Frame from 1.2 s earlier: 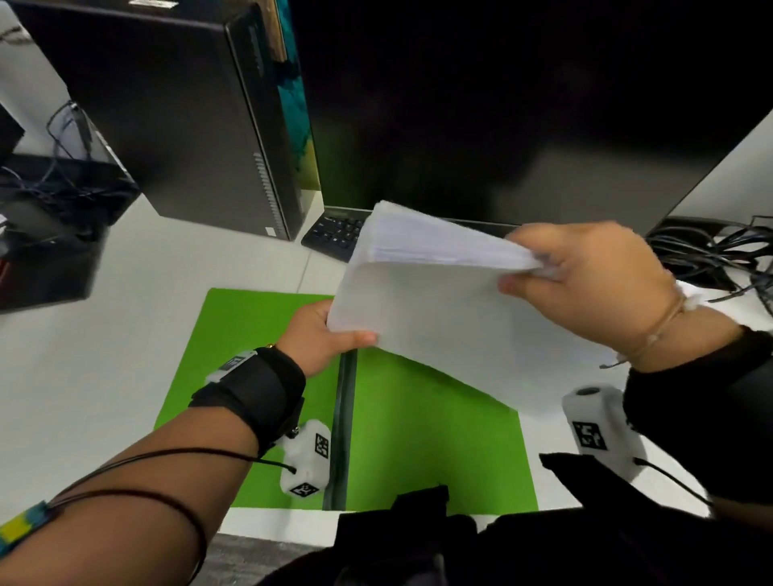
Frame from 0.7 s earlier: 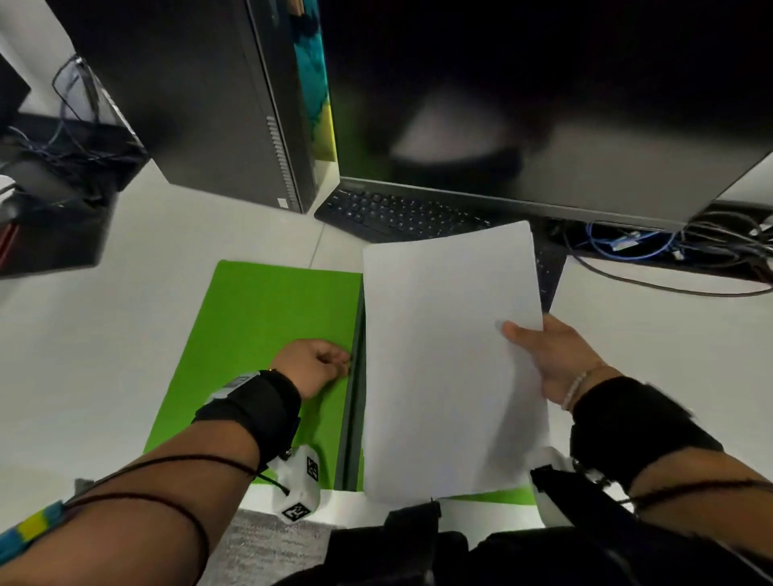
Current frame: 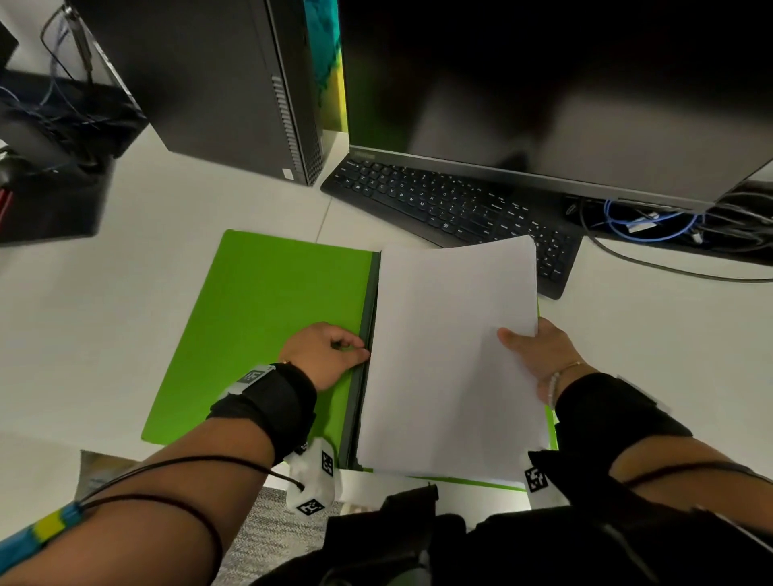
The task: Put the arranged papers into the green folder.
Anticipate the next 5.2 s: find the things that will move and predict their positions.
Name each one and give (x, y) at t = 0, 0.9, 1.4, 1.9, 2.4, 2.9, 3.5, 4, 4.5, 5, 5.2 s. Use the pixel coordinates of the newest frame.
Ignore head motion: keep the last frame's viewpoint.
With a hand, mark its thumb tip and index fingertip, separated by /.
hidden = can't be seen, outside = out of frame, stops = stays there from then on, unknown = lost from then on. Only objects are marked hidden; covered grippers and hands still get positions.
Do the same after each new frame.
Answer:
stack of white papers: (452, 360) (451, 364) (449, 369) (445, 377) (437, 368) (436, 380) (441, 383) (452, 395) (438, 388) stops
green folder: (296, 332) (296, 332) (296, 332) (296, 332) (296, 332) (296, 332) (296, 332) (296, 332) (296, 332) (256, 367) (262, 449)
left hand: (369, 348)/(365, 346) (369, 348)/(368, 347) (368, 335)/(370, 329) (359, 343)/(364, 332) (416, 528)/(452, 402) (404, 506)/(447, 420) (394, 496)/(433, 425) (394, 493)/(438, 422) (246, 347)/(185, 328) (164, 330)/(153, 326) (207, 309)/(206, 294)
right hand: (488, 326)/(504, 325) (497, 333)/(522, 335) (533, 339)/(533, 357) (529, 349)/(532, 371) (449, 266)/(440, 250) (441, 269)/(433, 261) (446, 274)/(433, 257) (436, 376)/(425, 332) (432, 389)/(425, 332) stops

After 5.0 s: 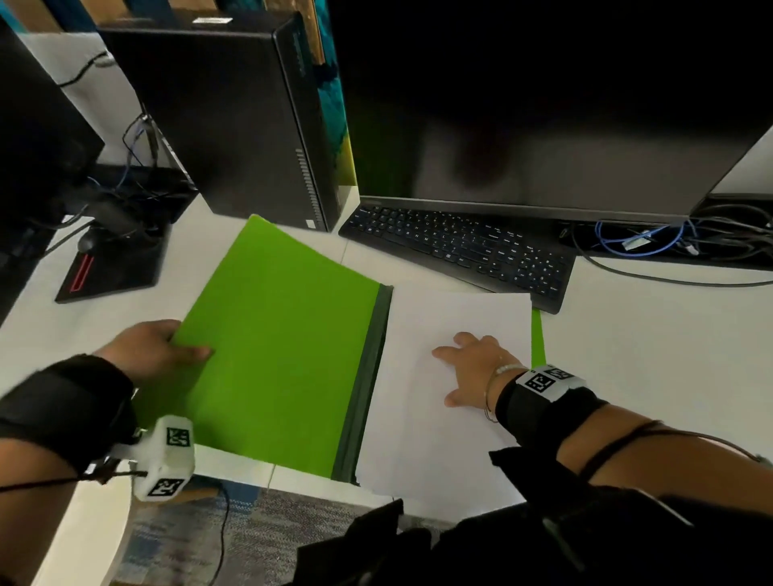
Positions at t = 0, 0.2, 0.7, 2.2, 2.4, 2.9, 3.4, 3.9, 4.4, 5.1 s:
green folder: (287, 350) (295, 339) (462, 370) (460, 403) (458, 397) (420, 382) (274, 328) (234, 303) stops
left hand: (213, 352)/(204, 350) (251, 322)/(249, 313) (518, 356)/(493, 372) (414, 417)/(400, 379) (407, 415)/(402, 377) (371, 382)/(364, 368) (221, 305)/(217, 316) (189, 285)/(184, 294) (190, 289)/(180, 295) (187, 293)/(176, 285)
right hand: (445, 399)/(435, 349) (444, 398)/(434, 347) (484, 296)/(493, 301) (515, 373)/(543, 359) (498, 355)/(533, 350) (472, 333)/(486, 329) (339, 295)/(352, 304) (296, 276)/(312, 287) (298, 279)/(319, 290) (294, 278)/(321, 291)

